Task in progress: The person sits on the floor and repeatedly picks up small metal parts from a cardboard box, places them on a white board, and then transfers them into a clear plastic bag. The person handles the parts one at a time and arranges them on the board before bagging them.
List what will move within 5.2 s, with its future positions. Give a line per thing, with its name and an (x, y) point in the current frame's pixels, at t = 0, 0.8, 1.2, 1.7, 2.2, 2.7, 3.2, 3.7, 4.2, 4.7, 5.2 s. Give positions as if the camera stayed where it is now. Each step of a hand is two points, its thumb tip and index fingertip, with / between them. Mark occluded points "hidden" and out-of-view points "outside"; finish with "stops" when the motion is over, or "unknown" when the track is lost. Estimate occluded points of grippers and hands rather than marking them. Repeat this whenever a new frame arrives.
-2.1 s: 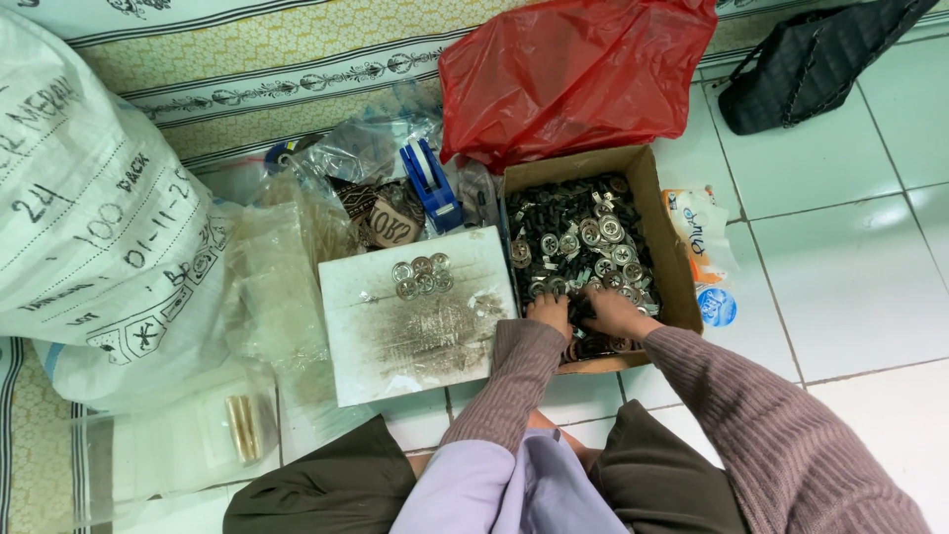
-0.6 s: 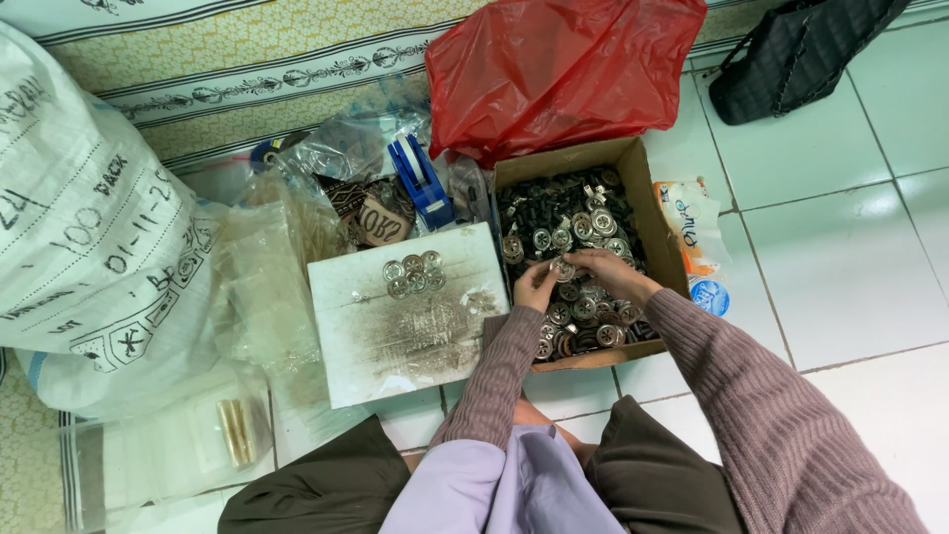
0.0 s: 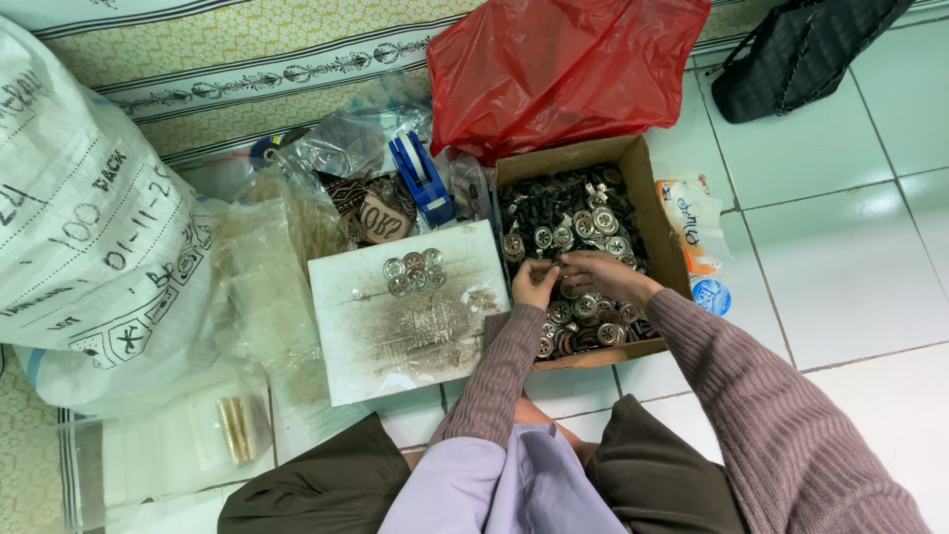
round silver metal part: (553, 267) (549, 259) (559, 255) (488, 260) (435, 281) (432, 277) (431, 277) (444, 282) stops
left hand: (556, 267)/(550, 266) (555, 268)/(555, 266) (559, 265)/(555, 257) (484, 269)/(470, 254) (445, 283)/(434, 274) (443, 287)/(438, 279) (443, 288)/(441, 277) (431, 293)/(425, 277) (551, 259)/(545, 230) (559, 306)/(558, 272) (556, 299)/(554, 276)
right hand: (559, 256)/(555, 260) (560, 250)/(552, 255) (564, 252)/(553, 255) (498, 264)/(490, 261) (467, 298)/(453, 277) (472, 304)/(453, 280) (467, 307)/(451, 282) (471, 284)/(455, 255) (549, 262)/(560, 226) (574, 301)/(562, 258) (577, 299)/(569, 282)

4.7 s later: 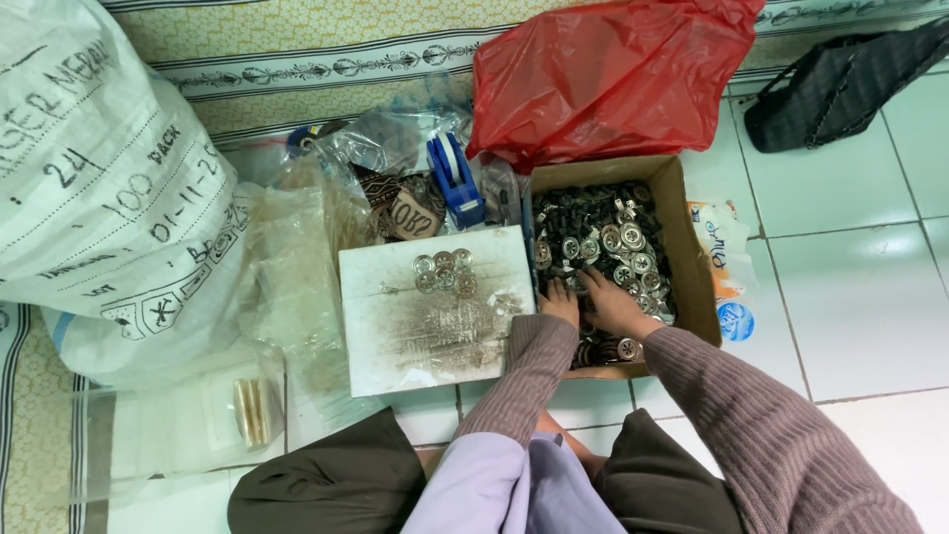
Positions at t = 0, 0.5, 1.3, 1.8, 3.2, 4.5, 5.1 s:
round silver metal part: hidden (581, 292) (572, 278) (570, 272) (452, 297) (439, 283) (439, 283)
left hand: (568, 320)/(570, 287) (567, 313)/(566, 291) (565, 281)/(560, 268) (564, 278)/(562, 277) (458, 306)/(456, 289) (515, 277)/(505, 257) (582, 315)/(568, 277)
right hand: (586, 317)/(577, 273) (589, 315)/(581, 297) (577, 279)/(570, 273) (572, 268)/(560, 265) (474, 304)/(460, 299) (578, 250)/(596, 219) (602, 306)/(602, 265)

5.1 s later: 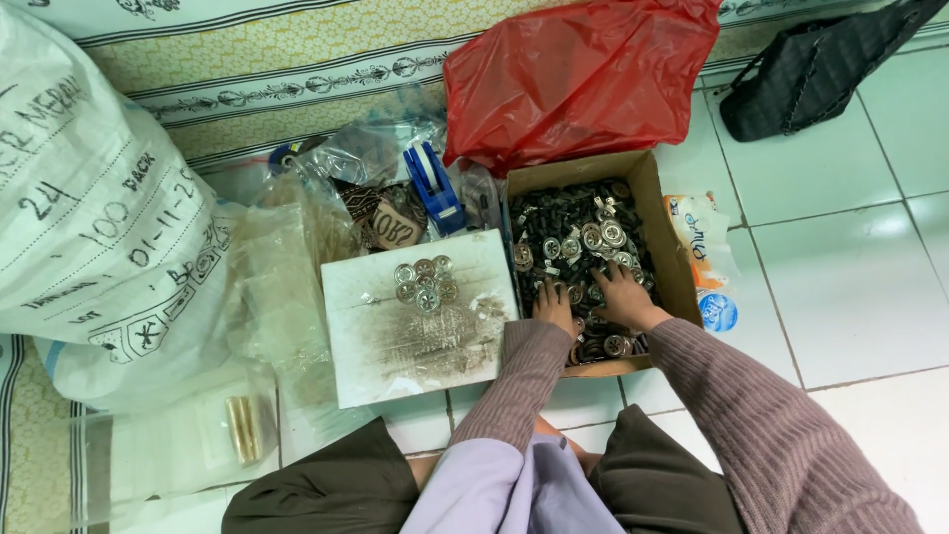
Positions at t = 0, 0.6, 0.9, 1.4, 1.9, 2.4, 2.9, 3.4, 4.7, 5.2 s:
round silver metal part: hidden hidden (587, 281) (585, 286) (572, 286) (565, 272) (444, 277) (421, 299) (426, 300) (417, 297)
left hand: (577, 321)/(561, 284) (568, 317)/(562, 308) (574, 301)/(565, 297) (570, 297)/(556, 273) (571, 293)/(564, 285) (562, 277)/(560, 273) (444, 287)/(443, 279) (423, 308)/(425, 298) (438, 309)/(431, 298) (435, 309)/(436, 297)
right hand: (595, 312)/(593, 271) (600, 314)/(594, 277) (583, 294)/(585, 267) (576, 288)/(578, 278) (577, 270)/(575, 275) (568, 265)/(563, 267) (467, 299)/(450, 267) (460, 318)/(435, 292) (464, 327)/(442, 294) (464, 329)/(442, 296)

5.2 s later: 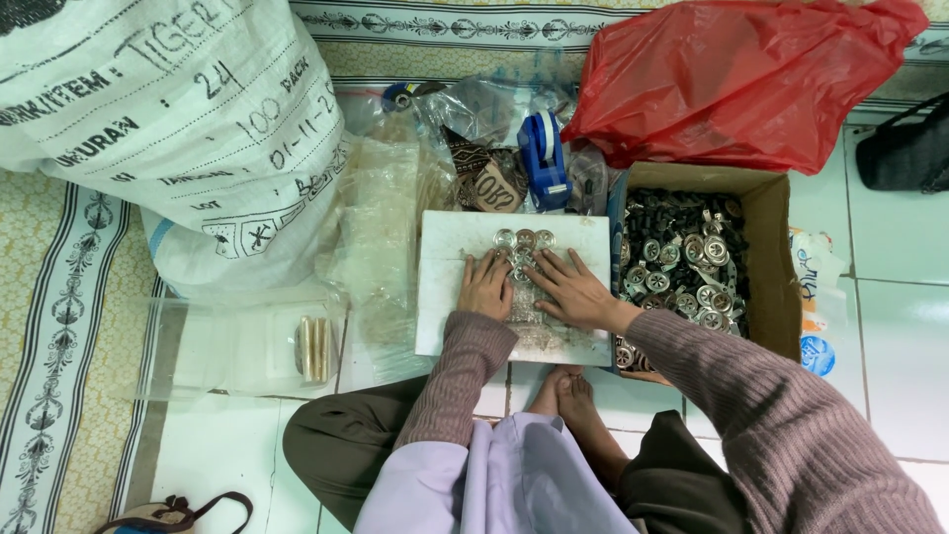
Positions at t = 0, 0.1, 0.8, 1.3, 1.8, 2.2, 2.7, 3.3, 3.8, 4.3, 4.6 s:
round silver metal part: hidden hidden hidden (637, 275) (634, 287) (634, 287) (635, 260) (638, 267) (628, 251) (515, 245) (518, 248)
left hand: (508, 279)/(511, 267) (508, 279)/(511, 268) (639, 278)/(639, 258) (614, 325)/(620, 281) (612, 321)/(612, 293) (626, 292)/(626, 276) (623, 266)/(622, 249) (634, 273)/(632, 263) (621, 265)/(617, 255) (508, 242)/(504, 235) (510, 247)/(510, 240)
right hand: (533, 305)/(519, 267) (533, 306)/(521, 267) (631, 283)/(645, 246) (633, 327)/(631, 285) (639, 308)/(638, 300) (641, 312)/(637, 295) (643, 267)/(637, 275) (645, 262)/(639, 255) (626, 245)/(621, 247) (532, 288)/(521, 249) (530, 298)/(519, 258)

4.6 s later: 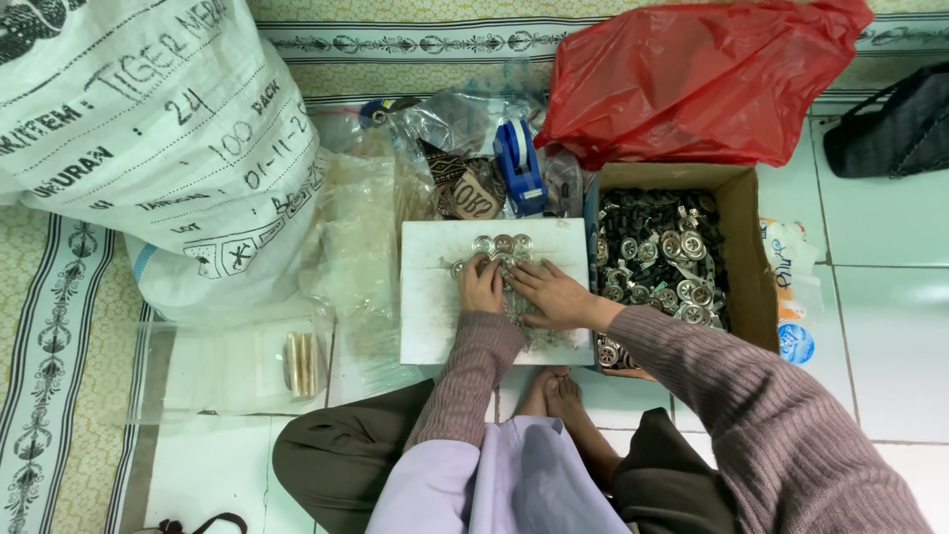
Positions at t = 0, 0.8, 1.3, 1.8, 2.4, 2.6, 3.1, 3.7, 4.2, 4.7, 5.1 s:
clear plastic bag: hidden hidden hidden hidden (362, 306) (362, 306) (362, 310) (433, 283) (486, 281) (461, 305) (430, 317)
left hand: (496, 269)/(496, 261) (492, 273)/(481, 254) (504, 273)/(490, 247) (426, 284)/(399, 262) (390, 337)/(353, 322) (389, 335)/(353, 322) (375, 326)/(372, 321) (395, 302)/(401, 293) (435, 304)/(440, 304) (460, 327)/(467, 327) (483, 344)/(470, 331)
right hand: (519, 319)/(506, 279) (521, 318)/(503, 278) (518, 304)/(512, 262) (469, 300)/(457, 260) (398, 331)/(381, 300) (398, 332)/(388, 307) (384, 326)/(364, 289) (470, 243)/(462, 237) (533, 204)/(526, 208) (517, 237)/(514, 220) (482, 324)/(475, 304)

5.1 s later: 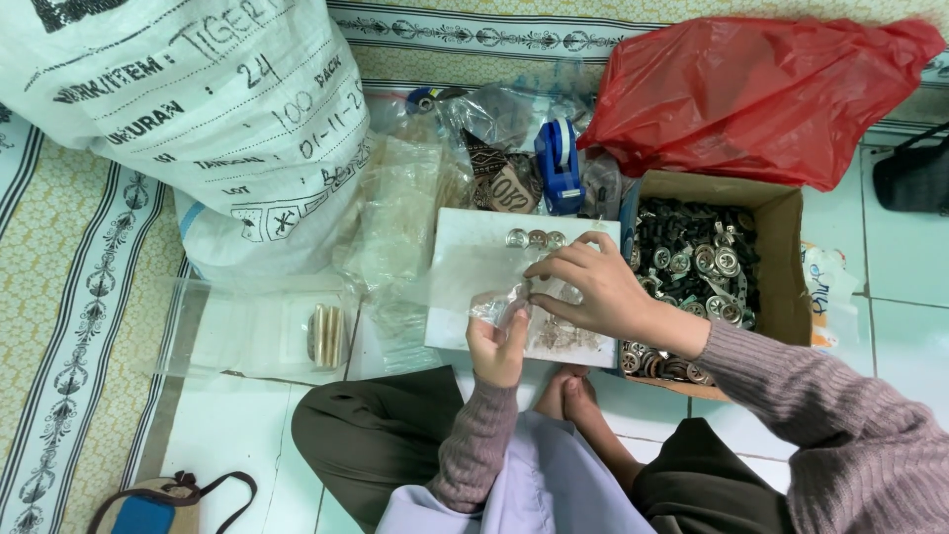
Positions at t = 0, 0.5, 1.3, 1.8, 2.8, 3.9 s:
clear plastic bag: (482, 282) (475, 286) (489, 290) (520, 296) (509, 286) (501, 261)
left hand: (524, 318)/(512, 304) (502, 299)/(515, 282) (511, 283)/(514, 279) (505, 248)/(504, 247) (475, 244)/(477, 239) (547, 290)/(534, 268)
right hand: (533, 293)/(529, 272) (533, 292)/(527, 292) (528, 296)/(533, 291) (532, 276)/(522, 266) (552, 311)/(550, 308) (570, 269)/(544, 267)

